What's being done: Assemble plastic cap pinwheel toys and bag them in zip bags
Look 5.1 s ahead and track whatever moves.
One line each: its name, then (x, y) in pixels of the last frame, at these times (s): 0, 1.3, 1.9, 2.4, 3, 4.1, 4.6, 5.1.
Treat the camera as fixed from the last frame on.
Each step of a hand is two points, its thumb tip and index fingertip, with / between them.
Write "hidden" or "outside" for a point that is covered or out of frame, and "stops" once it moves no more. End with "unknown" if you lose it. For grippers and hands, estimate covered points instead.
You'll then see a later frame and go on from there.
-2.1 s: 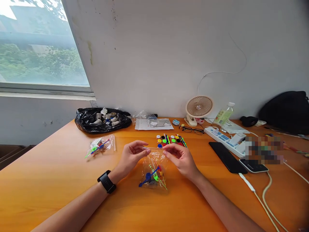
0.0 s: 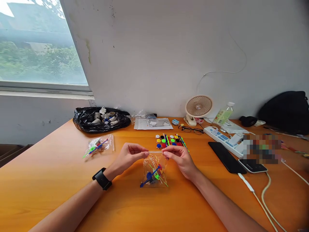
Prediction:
clear zip bag of colorful pinwheels: (154, 171) (154, 171) (155, 184) (153, 183) (119, 139) (108, 144) stops
blue plastic cap: (158, 146) (158, 146) (158, 146) (158, 146) (158, 146) (158, 146) (155, 148) (152, 157)
left hand: (149, 154)/(149, 154) (149, 154)/(150, 153) (157, 165)/(157, 165) (155, 164)/(152, 167) (127, 133)/(127, 137) (153, 167)/(158, 147) (154, 168)/(161, 150) (153, 165)/(158, 158)
right hand: (164, 153)/(162, 151) (162, 154)/(161, 154) (155, 162)/(158, 168) (158, 164)/(166, 168) (168, 148)/(168, 149) (164, 152)/(162, 145) (164, 147)/(162, 141) (168, 147)/(164, 143)

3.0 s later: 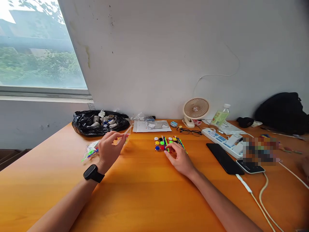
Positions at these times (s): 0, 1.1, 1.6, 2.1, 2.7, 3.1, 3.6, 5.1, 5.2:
clear zip bag of colorful pinwheels: (117, 142) (107, 146) stops
blue plastic cap: (157, 148) (157, 148) (153, 150) (150, 159) (151, 163) stops
blue plastic arrow stick: (165, 142) (165, 142) (164, 143) (163, 144) (163, 151) (160, 152) (151, 158) (152, 163) (152, 162)
left hand: (126, 136)/(125, 139) (151, 169)/(156, 150) (153, 171)/(160, 152) (152, 168)/(157, 160) (152, 168)/(155, 161) (153, 167)/(153, 159) (149, 161)/(152, 159) (151, 168)/(155, 160) (147, 160)/(151, 150)
right hand: (166, 150)/(167, 151) (163, 154)/(161, 147) (163, 149)/(161, 143) (166, 148)/(163, 145) (166, 149)/(164, 151) (164, 152)/(163, 154) (157, 159)/(154, 159) (161, 154)/(160, 153) (164, 149)/(163, 155)

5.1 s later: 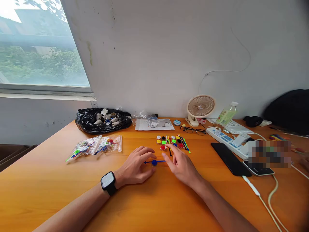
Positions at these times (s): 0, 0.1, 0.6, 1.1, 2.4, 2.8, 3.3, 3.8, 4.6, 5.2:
green plastic cap: (164, 142) (164, 142) (164, 142) (164, 142) (164, 142) (164, 142) (164, 142) (164, 142) (164, 142) (162, 152)
green plastic arrow stick: hidden hidden hidden hidden (171, 140) (169, 149) (172, 147) (170, 143) (171, 143) (168, 150)
left hand: (153, 167)/(158, 160) (149, 159)/(153, 149) (141, 143)/(143, 144) (141, 143)/(143, 146) (143, 144)/(145, 149) (144, 145)/(145, 149) (144, 145)/(145, 151) (144, 145)/(145, 150) (144, 146)/(145, 151) (154, 166)/(158, 162)
right hand: (163, 153)/(163, 153) (167, 148)/(165, 154) (169, 150)/(164, 146) (173, 149)/(169, 146) (177, 146)/(168, 139) (174, 151)/(166, 153) (176, 148)/(169, 149) (175, 144)/(171, 142) (176, 145)/(172, 143) (174, 147)/(171, 150)

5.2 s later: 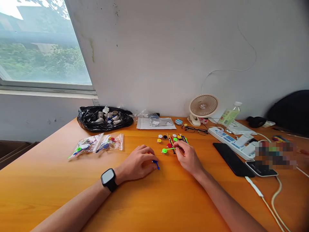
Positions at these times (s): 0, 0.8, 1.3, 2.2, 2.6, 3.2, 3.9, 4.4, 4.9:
blue plastic cap: (154, 161) (157, 143) stops
blue plastic arrow stick: (156, 162) (157, 142) stops
green plastic cap: (165, 151) (153, 166) (157, 169) stops
green plastic arrow stick: (171, 149) (157, 159) (156, 167) (155, 166) (160, 168) (157, 167) stops
left hand: (157, 165)/(160, 161) (156, 169)/(158, 155) (158, 173)/(157, 167) (159, 171)/(159, 168) (160, 177)/(158, 173) (154, 160)/(155, 152) (145, 149)/(145, 151) stops
right hand: (177, 147)/(174, 149) (164, 158)/(162, 158) (158, 167)/(160, 160) (159, 167)/(160, 160) (168, 150)/(170, 151) (174, 145)/(164, 157) (173, 149)/(169, 145) (176, 149)/(175, 150) (178, 149)/(176, 151)

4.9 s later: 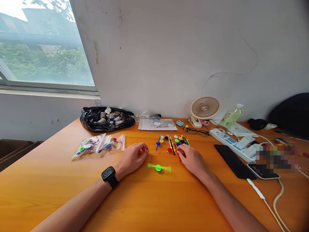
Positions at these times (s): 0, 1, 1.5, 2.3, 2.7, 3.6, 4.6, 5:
green plastic cap: (158, 168) (158, 168) (158, 168) (158, 168) (158, 168) (153, 156) (149, 144) (149, 144)
green plastic arrow stick: (159, 168) (159, 168) (159, 168) (159, 168) (159, 168) (153, 156) (149, 144) (149, 144)
red plastic arrow stick: hidden (178, 144) (173, 150) (171, 165) (169, 165) (163, 163) (179, 150) (175, 152)
left hand: (147, 151)/(147, 152) (147, 152)/(148, 154) (148, 152)/(148, 155) (148, 153)/(148, 155) (148, 153)/(148, 155) (150, 152)/(150, 153) (151, 155)/(154, 157) (154, 161)/(155, 162)
right hand: (179, 150)/(177, 153) (179, 142)/(179, 146) (176, 150)/(176, 151) (173, 159)/(171, 162) (170, 162)/(170, 156) (164, 161)/(164, 161) (181, 150)/(182, 153) (180, 151)/(181, 155)

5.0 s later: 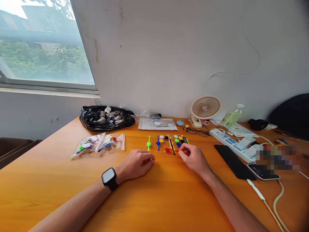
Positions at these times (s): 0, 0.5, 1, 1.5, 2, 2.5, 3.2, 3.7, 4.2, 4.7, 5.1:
red plastic cap: (167, 150) (158, 166) stops
red plastic arrow stick: (176, 151) (165, 160) (158, 167) stops
black plastic arrow stick: (172, 146) (172, 146) (172, 146) (172, 146) (172, 146) (172, 146) (173, 145) (176, 152) (177, 152) (177, 155) (176, 154)
left hand: (154, 161)/(156, 161) (158, 173)/(160, 168) (160, 180)/(160, 168) (159, 169)/(160, 169) (161, 174)/(157, 172) (159, 167)/(161, 158) (145, 143)/(148, 145) (146, 143)/(147, 146) (146, 143)/(148, 148) stops
right hand: (180, 151)/(182, 155) (169, 158)/(169, 161) (162, 163)/(162, 165) (162, 164)/(163, 164) (163, 165)/(163, 168) (167, 157)/(162, 157) (175, 150)/(171, 145) (173, 151)/(169, 146) (175, 151)/(177, 155) (173, 154)/(170, 149) (174, 153)/(170, 150)

